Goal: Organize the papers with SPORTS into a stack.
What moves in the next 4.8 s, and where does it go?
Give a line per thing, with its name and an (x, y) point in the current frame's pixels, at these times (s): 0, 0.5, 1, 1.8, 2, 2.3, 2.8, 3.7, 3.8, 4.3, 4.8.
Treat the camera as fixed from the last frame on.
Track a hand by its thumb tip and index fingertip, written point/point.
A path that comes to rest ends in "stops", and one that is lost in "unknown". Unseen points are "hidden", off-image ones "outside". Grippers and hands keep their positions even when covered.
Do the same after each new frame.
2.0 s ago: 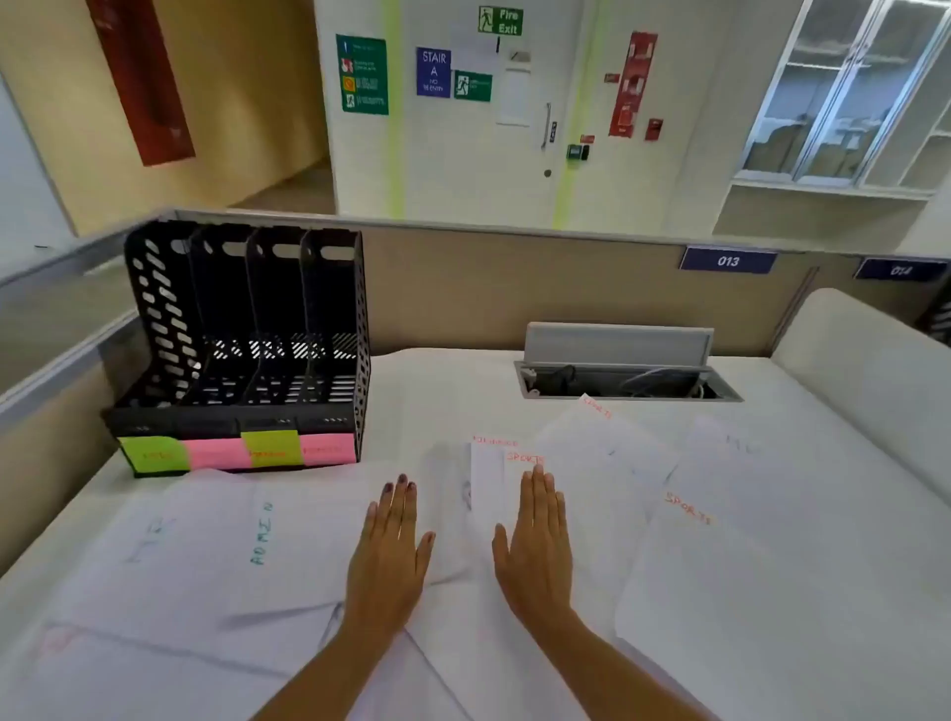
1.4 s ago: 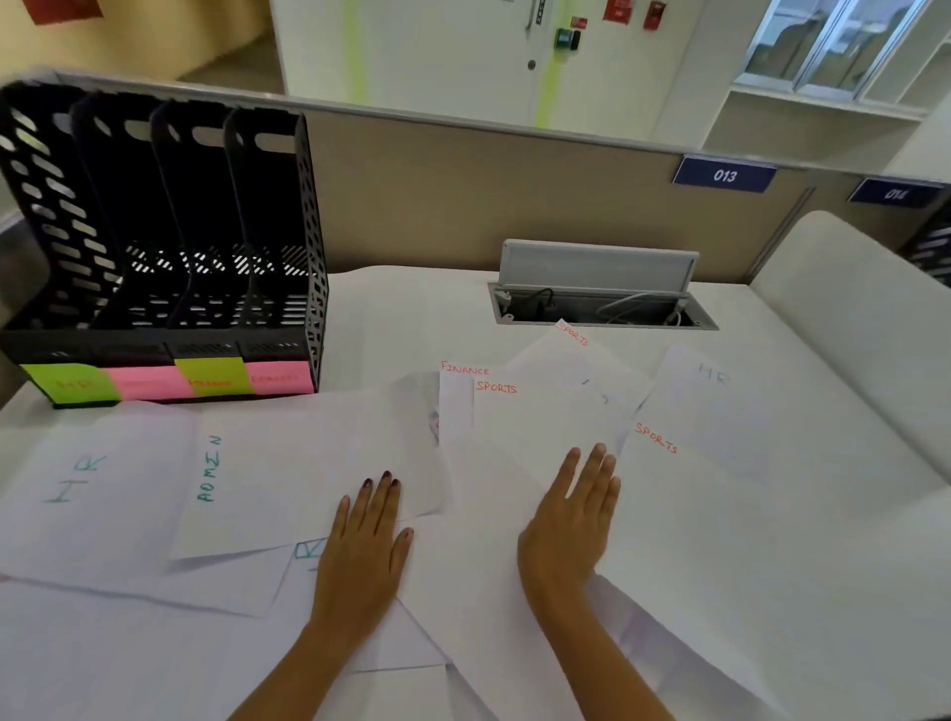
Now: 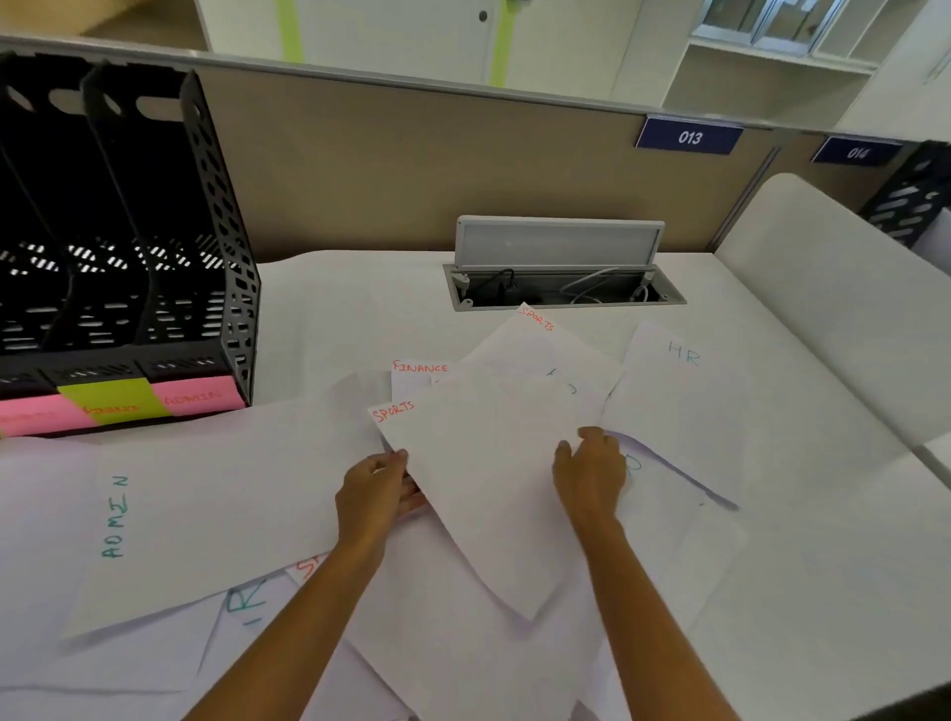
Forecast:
stack of SPORTS papers: (487, 479) (484, 444) (451, 328) (419, 337) (427, 330) (431, 369) (419, 392) (417, 406) (417, 403) (384, 398) (358, 398)
white SPORTS sheet: (550, 345) (550, 345) (552, 343) (555, 340) (560, 344) (537, 348) (522, 347) (412, 330) (424, 323) (473, 297) (482, 328)
left hand: (404, 457)/(404, 457) (409, 434)/(401, 431) (409, 400)/(413, 398) (357, 396)/(360, 386) (366, 393)/(365, 383) (363, 419)/(364, 417) (347, 432)/(346, 428) (338, 424)/(340, 416) (334, 419)/(336, 410) (316, 431)/(319, 419) (292, 440)/(293, 427)
right hand: (569, 443)/(586, 433) (556, 420)/(573, 417) (539, 312)/(544, 315) (577, 365)/(594, 357) (581, 374)/(612, 372) (586, 378)/(615, 382) (562, 362)/(588, 345) (481, 293)/(469, 310) unknown

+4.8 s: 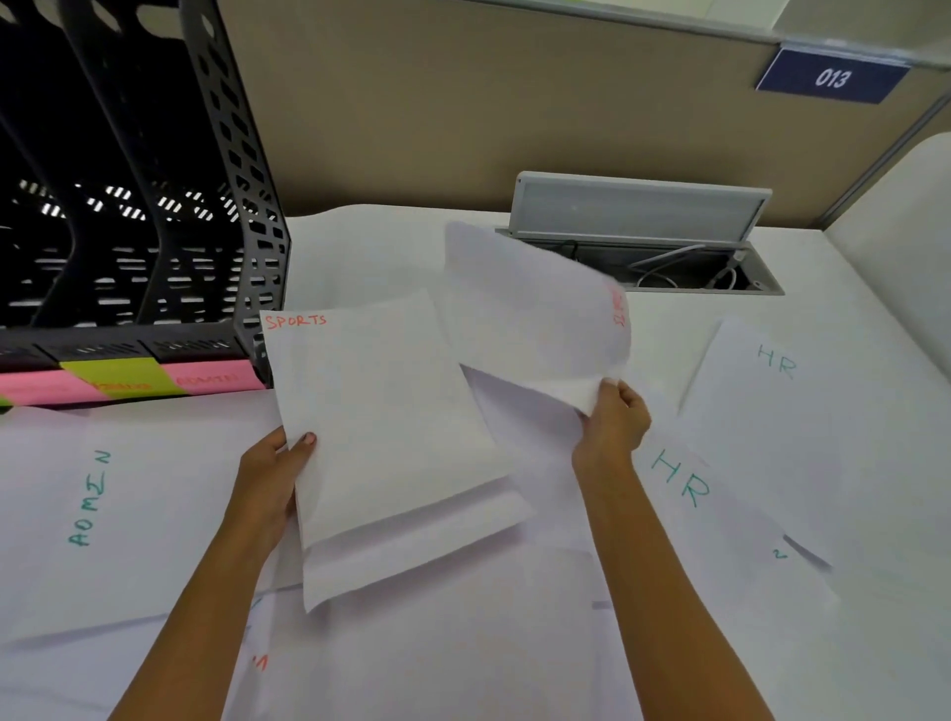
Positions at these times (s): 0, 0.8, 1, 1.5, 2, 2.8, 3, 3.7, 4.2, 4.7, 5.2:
stack of SPORTS papers: (383, 431) (391, 431) (395, 440) (411, 462) (402, 505) (273, 614) (258, 628) (334, 529) (334, 600) (371, 609) (371, 609)
white SPORTS sheet: (538, 317) (552, 301) (575, 274) (425, 401) (406, 502) (278, 613) (263, 626) (336, 533) (334, 600) (371, 609) (371, 609)
white FINANCE sheet: hidden hidden hidden hidden outside outside outside outside outside outside (12, 652)
left hand: (313, 435)/(315, 418) (321, 437)/(322, 422) (327, 438)/(328, 423) (335, 449)/(348, 428) (319, 447)/(320, 429) (199, 574)/(192, 542) (187, 592)/(187, 559) (46, 681)/outside outside outside outside
right hand: (602, 380)/(603, 377) (551, 347)/(562, 345) (572, 330)/(590, 326) (490, 388)/(504, 383) (471, 415)/(493, 382) (429, 490)/(423, 480) (387, 534)/(392, 509) (433, 518)/(423, 526) (345, 556)/(322, 520) (169, 693)/(138, 640) (193, 653)/(174, 594)

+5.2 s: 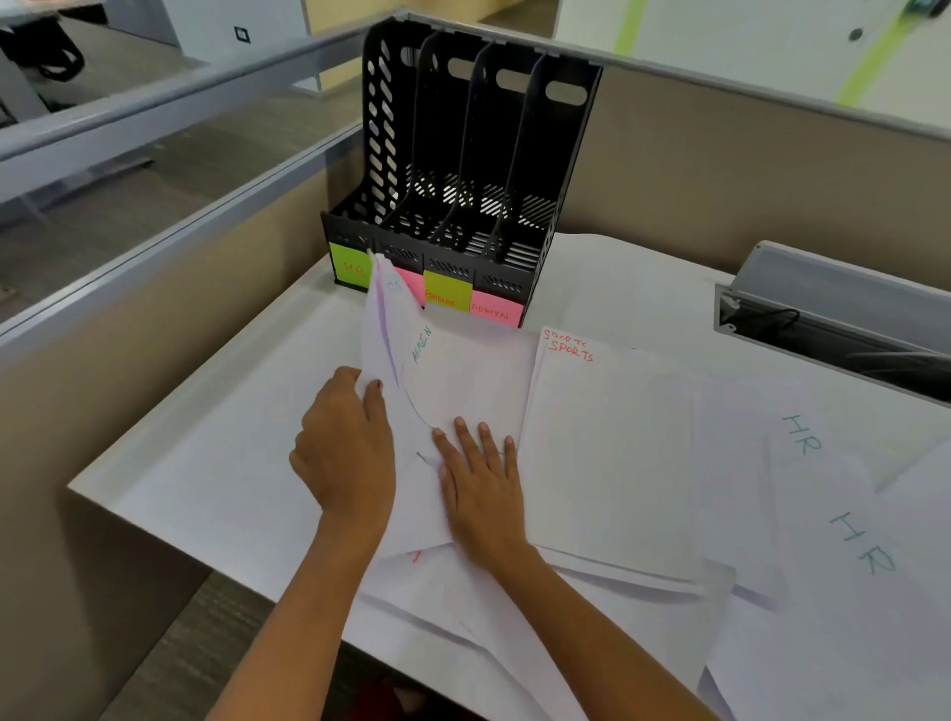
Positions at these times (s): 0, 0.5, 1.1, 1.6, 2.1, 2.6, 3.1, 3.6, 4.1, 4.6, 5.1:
white SPORTS sheet: (572, 632) (572, 632) (572, 632) (572, 632) (572, 632) (572, 632) (572, 632) (572, 632) (551, 609) (563, 609) (570, 610)
white FINANCE sheet: (389, 401) (464, 239) (615, 287) (559, 437) (582, 452) (569, 471) (562, 474) (542, 404) (514, 368) (480, 369) (463, 368)
white FINANCE sheet: (731, 476) (731, 476) (731, 476) (755, 455) (784, 423) (735, 338) (605, 444) (568, 393) (532, 367) (493, 367) (472, 367)
left hand: (368, 377)/(355, 379) (402, 312)/(383, 299) (545, 328)/(530, 297) (508, 396)/(511, 391) (515, 405)/(515, 402) (507, 406)/(516, 415) (512, 409)/(518, 420) (495, 392)/(494, 391) (460, 374)/(462, 381) (421, 381)/(426, 388) (407, 389)/(408, 388)
right hand: (446, 465)/(444, 427) (478, 438)/(469, 417) (577, 442)/(569, 420) (737, 507)/(757, 488) (835, 456)/(851, 452) (854, 322)/(842, 329) (671, 457)/(667, 464) (628, 485)/(625, 470) (453, 621)/(472, 544) (510, 608)/(502, 582) (489, 610)/(484, 570)

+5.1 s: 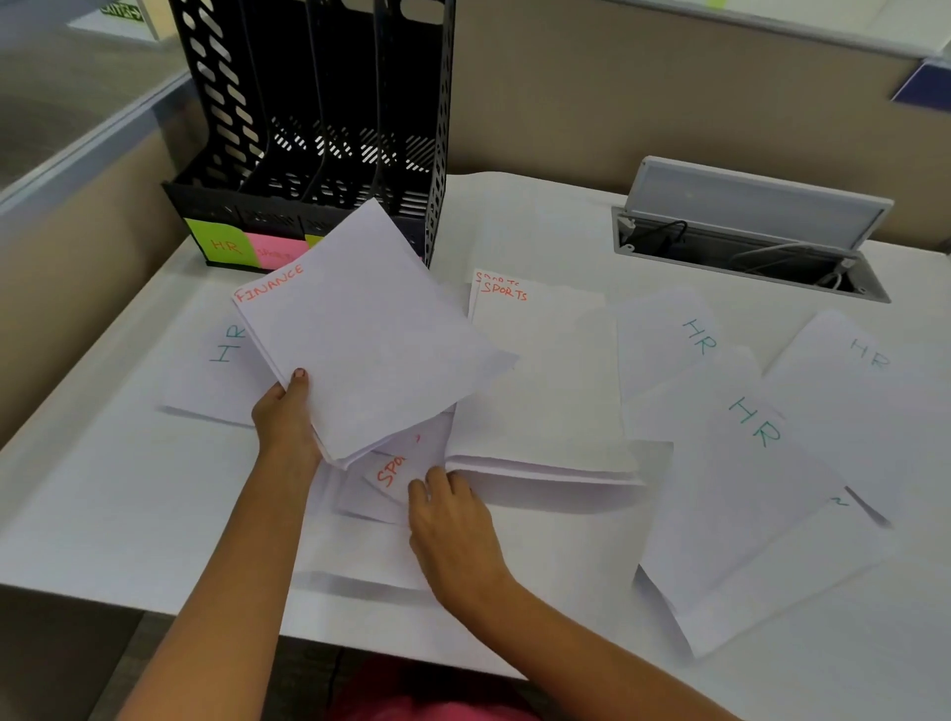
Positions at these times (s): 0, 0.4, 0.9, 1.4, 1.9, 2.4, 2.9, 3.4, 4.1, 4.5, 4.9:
stack of SPORTS papers: (547, 379) (547, 379) (547, 379) (547, 379) (547, 379) (560, 341) (571, 325) (587, 333) (588, 349) (586, 338) (577, 326)
white SPORTS sheet: (520, 543) (552, 535) (471, 412) (634, 305) (568, 352) (551, 356) (570, 351) (588, 357) (621, 326) (579, 357) (565, 339)
white FINANCE sheet: (367, 334) (348, 336) (328, 340) (382, 386) (375, 360) stops
white FINANCE sheet: (370, 332) (351, 333) (331, 340) (385, 386) (375, 360) stops
left hand: (307, 368)/(310, 367) (291, 377)/(295, 377) (282, 394)/(287, 401) (302, 384)/(287, 390) (444, 358)/(433, 337) (483, 345)/(456, 331) (482, 320)/(469, 329) (486, 317)/(490, 323) (493, 325)/(462, 309) (484, 321)/(486, 318) (515, 317)/(497, 303)
right hand: (435, 566)/(423, 530) (434, 454)/(441, 449) (597, 282)/(594, 268) (589, 189)/(577, 191) (493, 336)/(488, 310) (613, 359)/(646, 361) (622, 365)/(635, 371) (645, 371)/(648, 372) (676, 365)/(670, 367) (650, 376)/(649, 362) (628, 362)/(631, 347)

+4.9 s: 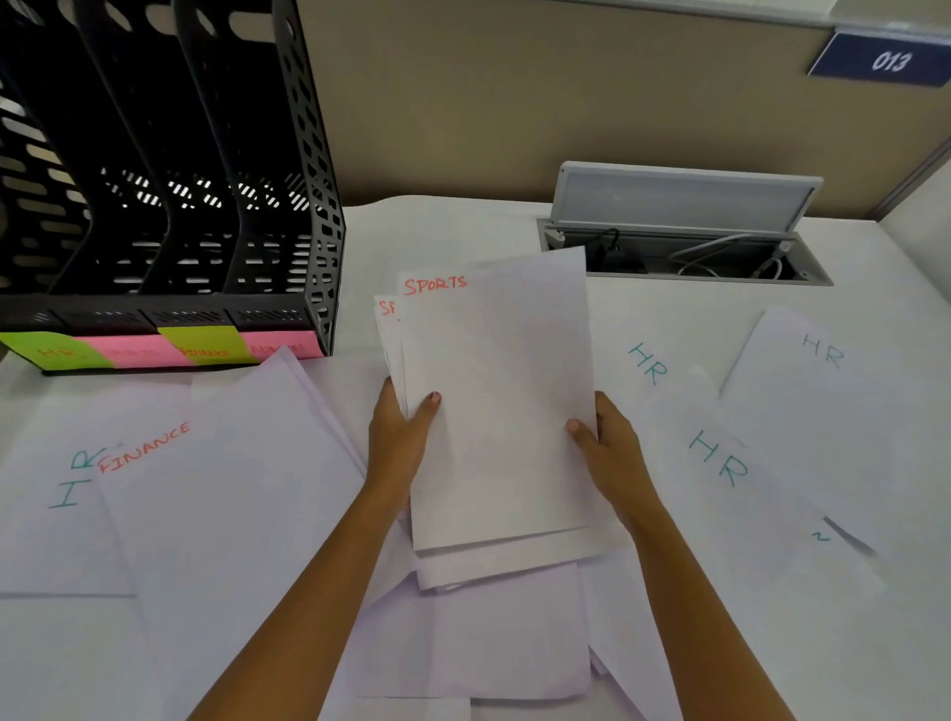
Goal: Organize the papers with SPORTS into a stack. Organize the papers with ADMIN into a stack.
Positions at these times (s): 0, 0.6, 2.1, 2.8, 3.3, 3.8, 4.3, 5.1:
stack of SPORTS papers: (498, 416) (473, 284) (462, 271) stops
white SPORTS sheet: (498, 401) (482, 274) (462, 271) hidden hidden hidden hidden hidden
white ADMIN sheet: (347, 382) (347, 382) (347, 382) (397, 386) (514, 396) (469, 427) (458, 479) (462, 494)
white ADMIN sheet: (825, 595) (825, 595) (825, 595) (825, 595) (825, 595) (825, 595) (825, 595) (788, 602)
left hand: (434, 388)/(414, 370) (402, 320)/(371, 283) (371, 396)/(381, 389) (346, 408)/(365, 399) (422, 426)/(450, 430) (423, 478)/(423, 451) (396, 508)/(394, 494) (400, 520)/(395, 505)
right hand: (573, 418)/(574, 396) (559, 383)/(569, 362) (523, 299)/(529, 296) (483, 353)/(476, 360) (613, 445)/(605, 458) (619, 510)/(621, 485) (644, 530)/(672, 496) (719, 617)/(809, 644)

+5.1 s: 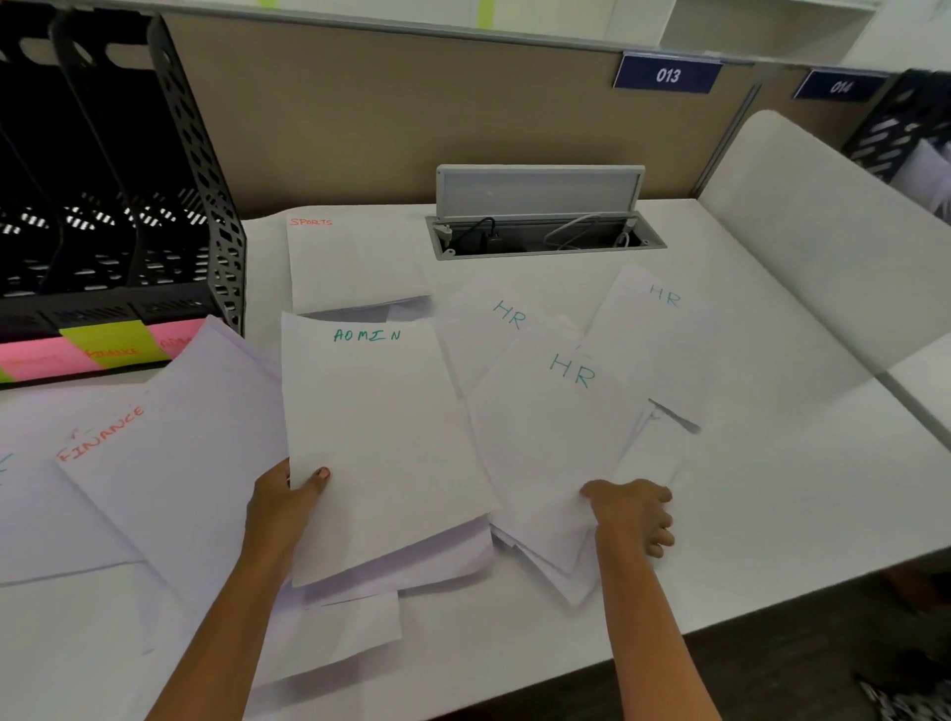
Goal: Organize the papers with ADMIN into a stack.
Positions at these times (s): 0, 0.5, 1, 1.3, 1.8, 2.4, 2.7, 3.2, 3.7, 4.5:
white ADMIN sheet: (379, 443) (377, 446) (361, 514) (280, 388) (386, 442) (386, 437) (379, 429) (377, 487) (344, 551) (302, 436)
white ADMIN sheet: (646, 476) (585, 363) (359, 356) (390, 454) (413, 472) (408, 462) (404, 459) (380, 502) (364, 550) (354, 541)
pair of white ADMIN sheets: hidden hidden (625, 436) (625, 436) (631, 430) (625, 399) (604, 331) (322, 373) (385, 397) (413, 428)
white HR sheet: (557, 439) (557, 439) (557, 439) (557, 439) (557, 439) (545, 410) (528, 390) (540, 408) stops
left hand: (321, 465)/(317, 458) (323, 467)/(320, 460) (313, 468)/(324, 469) (259, 454)/(312, 461) (356, 468)/(349, 457) (353, 461)/(345, 448) (348, 458)/(342, 445) (336, 459)/(330, 451) (298, 446)/(323, 451) (316, 466)/(314, 468)
right hand: (595, 495)/(661, 499) (589, 376)/(590, 356) (425, 303)/(422, 290) (465, 395)/(468, 387) (613, 465)/(655, 473) (601, 411)/(603, 419) (627, 337)/(624, 354) (378, 363)/(382, 368) (488, 341)/(487, 342) (526, 400)/(531, 404)

